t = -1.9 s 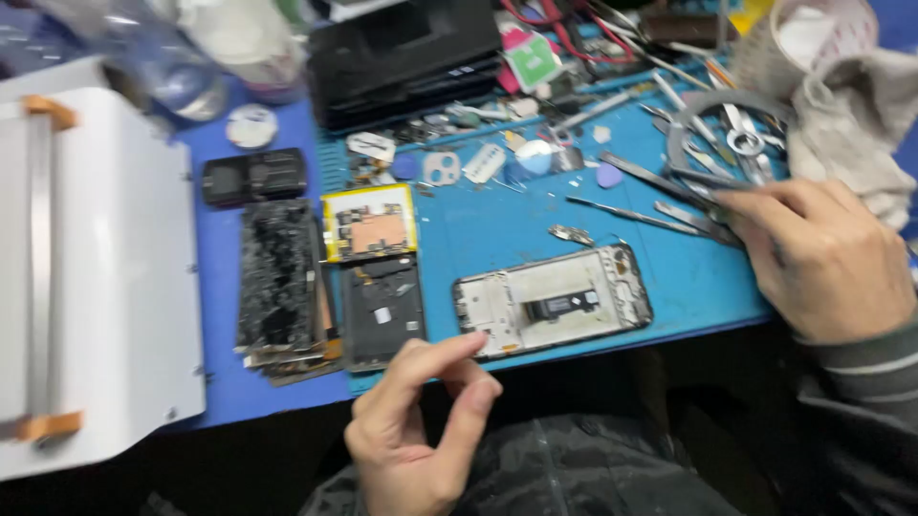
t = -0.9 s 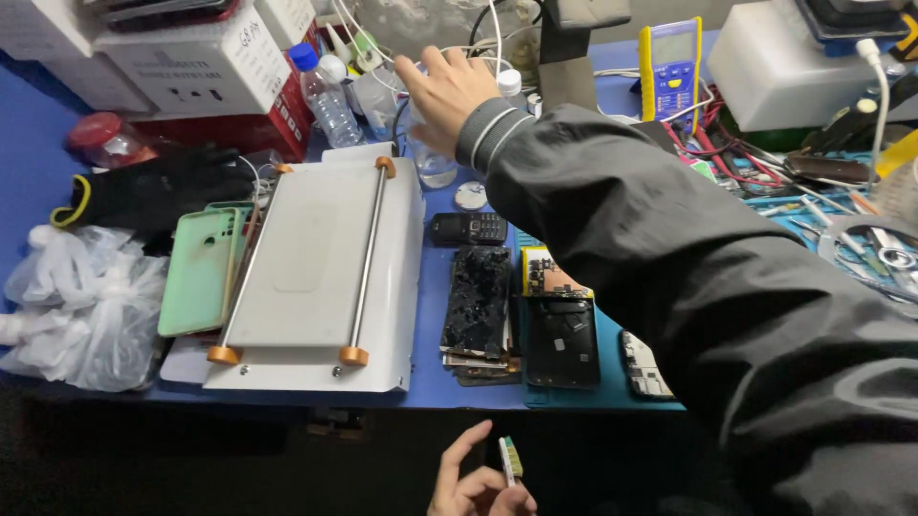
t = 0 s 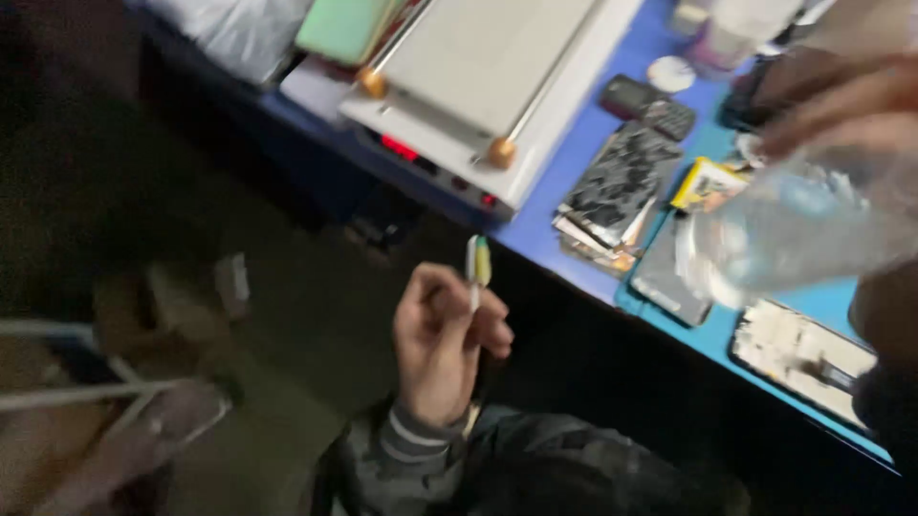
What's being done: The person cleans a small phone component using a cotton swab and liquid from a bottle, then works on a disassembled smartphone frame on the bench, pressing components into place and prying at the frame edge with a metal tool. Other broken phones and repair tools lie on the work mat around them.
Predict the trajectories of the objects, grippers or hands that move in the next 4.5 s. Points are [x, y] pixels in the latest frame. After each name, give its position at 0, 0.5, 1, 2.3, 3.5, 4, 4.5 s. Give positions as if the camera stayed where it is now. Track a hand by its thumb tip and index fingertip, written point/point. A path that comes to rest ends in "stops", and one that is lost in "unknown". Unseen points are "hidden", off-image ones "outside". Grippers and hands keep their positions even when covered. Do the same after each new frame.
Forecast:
small white toothbrush head with yellow-green bristles: [478, 265] [478, 254] [501, 286] [863, 456] outside outside outside
clear spray bottle: [782, 236] [575, 326] [763, 154] outside outside outside hidden
small black circuit board: [870, 353] [870, 353] [870, 353] [870, 353] hidden outside [796, 338]
left hand: [468, 300]/[460, 295] [462, 283]/[467, 274] [498, 308]/[491, 307] [830, 446]/[837, 438] outside outside [896, 339]/[879, 330]
right hand: [808, 221]/[802, 187] [549, 287]/[533, 307] [883, 62]/[743, 62] [866, 494]/[848, 441] outside outside outside

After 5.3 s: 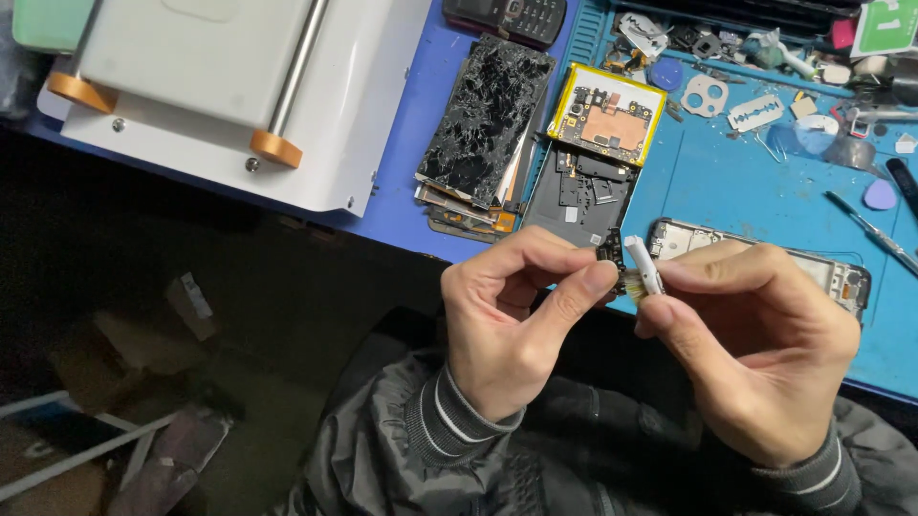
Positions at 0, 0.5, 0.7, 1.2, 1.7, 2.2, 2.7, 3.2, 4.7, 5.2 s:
small white toothbrush head with yellow-green bristles: [641, 271] [641, 274] [648, 270] [670, 250] [738, 244] [681, 254] [685, 244] [672, 249] [682, 248] [687, 240]
small black circuit board: [612, 255] [614, 252] [625, 255] [660, 262] [631, 236] [660, 239] [673, 241] [654, 241] [671, 245] [685, 249]
left hand: [609, 279]/[597, 277] [610, 282]/[600, 280] [621, 281]/[602, 283] [650, 285]/[637, 280] [628, 258]/[606, 256] [656, 271]/[636, 266] [665, 277]/[643, 270] [653, 270]/[630, 267] [664, 267]/[638, 263] [677, 277]/[649, 273]
right hand: [656, 311]/[678, 287] [655, 316]/[678, 292] [659, 315]/[682, 285] [678, 295]/[708, 272] [740, 287]/[786, 265] [688, 304]/[726, 280] [689, 293]/[727, 272] [675, 297]/[713, 278] [683, 303]/[712, 284] [688, 296]/[717, 274]

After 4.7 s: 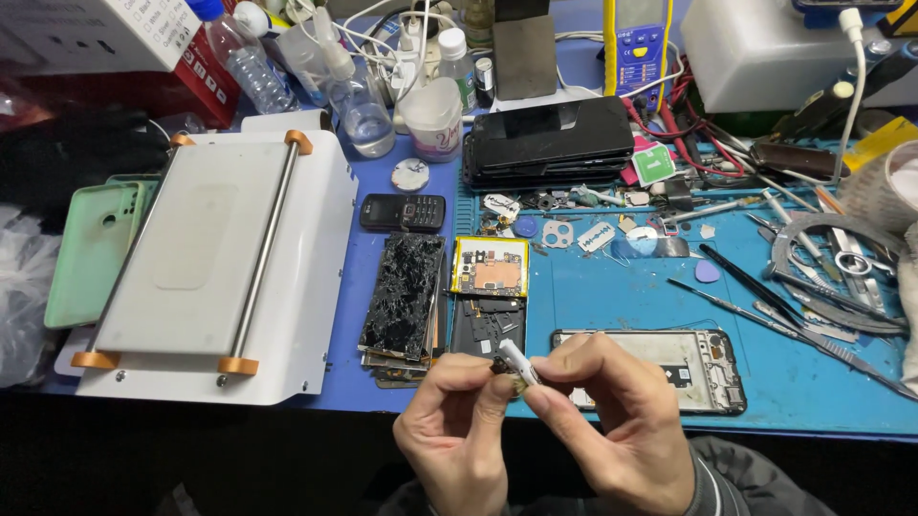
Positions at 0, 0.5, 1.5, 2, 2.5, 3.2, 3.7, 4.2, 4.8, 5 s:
small white toothbrush head with yellow-green bristles: [518, 365] [520, 359] [525, 350] [520, 357] [523, 341] [551, 341] [532, 351] [520, 356] stops
small black circuit board: [502, 367] [507, 368] [512, 362] [498, 353] [505, 350] [491, 347] [510, 345] [496, 344] stops
left hand: [516, 382]/[500, 384] [522, 388]/[505, 389] [520, 378]/[512, 384] [506, 372]/[494, 374] [514, 367]/[502, 373] [486, 359]/[487, 355] [511, 369]/[506, 368] [505, 363]/[500, 370] [510, 369]/[504, 378] [514, 368]/[510, 374]
right hand: [534, 406]/[543, 387] [537, 400]/[544, 378] [540, 394]/[551, 367] [538, 393]/[553, 371] [539, 379]/[553, 357] [564, 380]/[582, 356] [549, 390]/[562, 362] [540, 394]/[544, 375] stops

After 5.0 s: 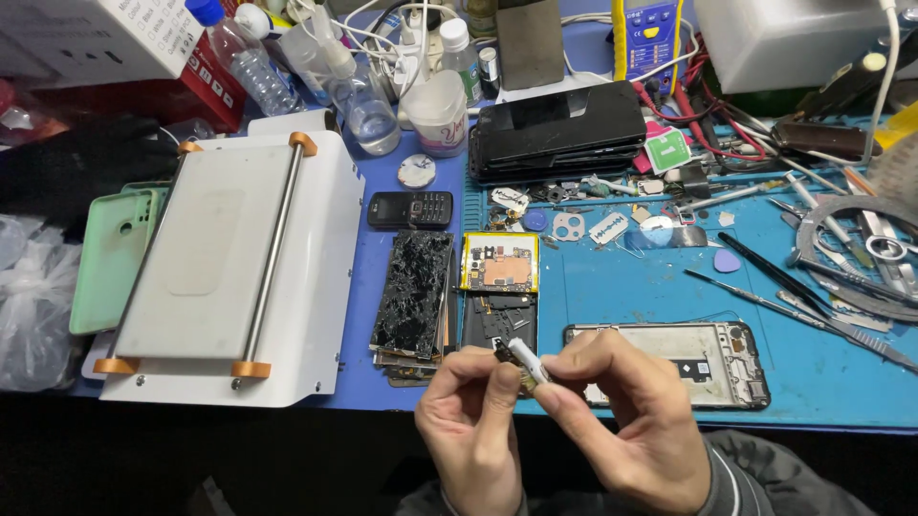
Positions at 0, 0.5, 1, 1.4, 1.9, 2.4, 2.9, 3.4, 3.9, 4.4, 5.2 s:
small white toothbrush head with yellow-green bristles: [526, 364] [533, 347] [533, 364] [533, 364] [533, 347] [530, 358] [535, 353] [537, 344] [544, 370] [546, 354] [542, 335]
small black circuit board: [503, 354] [519, 355] [506, 352] [507, 352] [521, 359] [512, 357] [510, 343] [518, 350] [501, 344] [505, 350] [533, 350]
left hand: [517, 373]/[514, 379] [532, 376]/[526, 380] [517, 368]/[509, 370] [519, 369]/[513, 374] [536, 380]/[525, 384] [525, 376]/[514, 380] [520, 365]/[510, 366] [527, 371]/[516, 372] [506, 360]/[497, 362] [498, 362]/[500, 357] [545, 371]/[537, 373]
right hand: [546, 403]/[553, 383] [552, 387]/[557, 365] [552, 404]/[557, 383] [553, 403]/[557, 384] [554, 387]/[560, 365] [549, 398]/[558, 378] [555, 394]/[566, 366] [548, 382]/[563, 357] [561, 406]/[567, 379] [564, 397]/[580, 369] [557, 376]/[566, 354]

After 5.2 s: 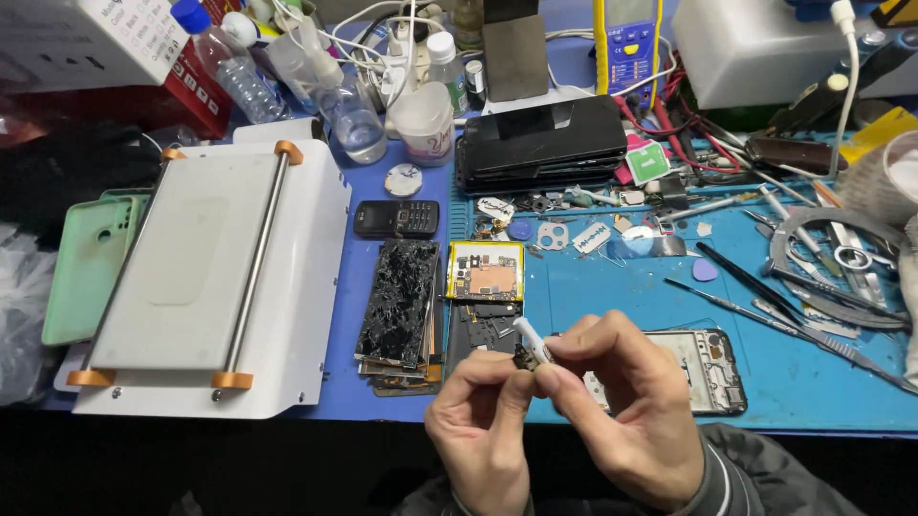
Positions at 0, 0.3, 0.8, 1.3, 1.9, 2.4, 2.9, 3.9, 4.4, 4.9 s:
small white toothbrush head with yellow-green bristles: [532, 344] [531, 360] [527, 348] [515, 361] [515, 359] [521, 343] [519, 356] [522, 365] [550, 358] [524, 365]
small black circuit board: [524, 358] [506, 350] [516, 359] [499, 356] [500, 352] [514, 355] [506, 348] [487, 342] [502, 353] [516, 365]
left hand: [536, 380]/[527, 381] [517, 367]/[508, 367] [530, 377]/[514, 379] [510, 372]/[496, 372] [511, 367]/[496, 369] [525, 374]/[512, 378] [516, 367]/[501, 369] [494, 359]/[485, 360] [491, 365]/[506, 356] [514, 377]/[511, 373]
right hand: [547, 385]/[556, 363] [545, 399]/[554, 378] [543, 384]/[552, 363] [534, 394]/[543, 377] [535, 395]/[544, 374] [537, 382]/[546, 357] [541, 395]/[552, 371] [547, 403]/[556, 378] [577, 400]/[596, 372] [554, 409]/[572, 383]

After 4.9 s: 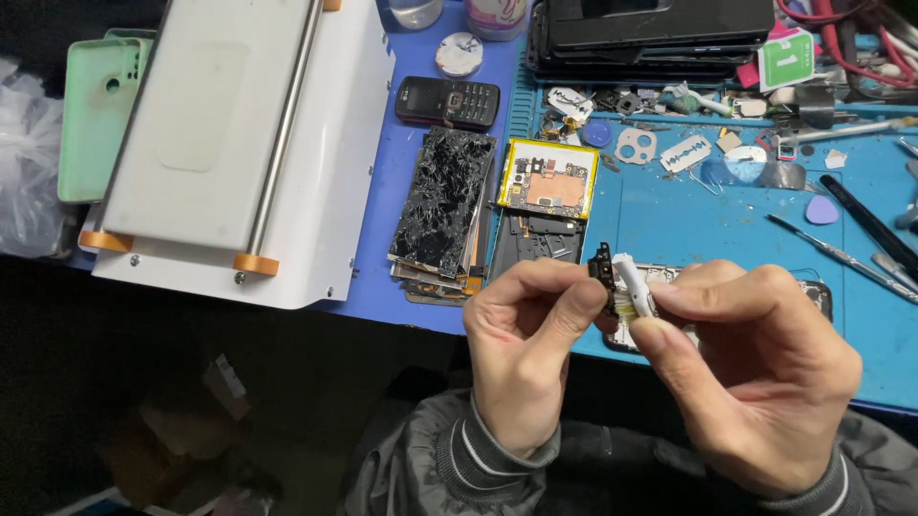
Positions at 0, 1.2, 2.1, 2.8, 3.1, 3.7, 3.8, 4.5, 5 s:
small white toothbrush head with yellow-green bristles: [631, 288] [642, 262] [822, 253] outside stops
small black circuit board: [604, 284] [608, 270] [569, 271] [708, 316] [814, 365] [886, 314] [903, 304] [883, 341] [855, 347]
left hand: [601, 298]/[594, 292] [623, 295]/[610, 300] [571, 285]/[564, 287] [690, 334]/[705, 318] [803, 379]/[826, 366] [696, 337]/[711, 283] [688, 340]/[703, 275] [804, 379]/[798, 279] [788, 372]/[788, 275]
right hand: [639, 340]/[673, 314] [641, 311]/[664, 286] [800, 309]/[864, 247] outside [816, 380]/[825, 360] outside outside [894, 371]/outside [863, 379]/[908, 363]

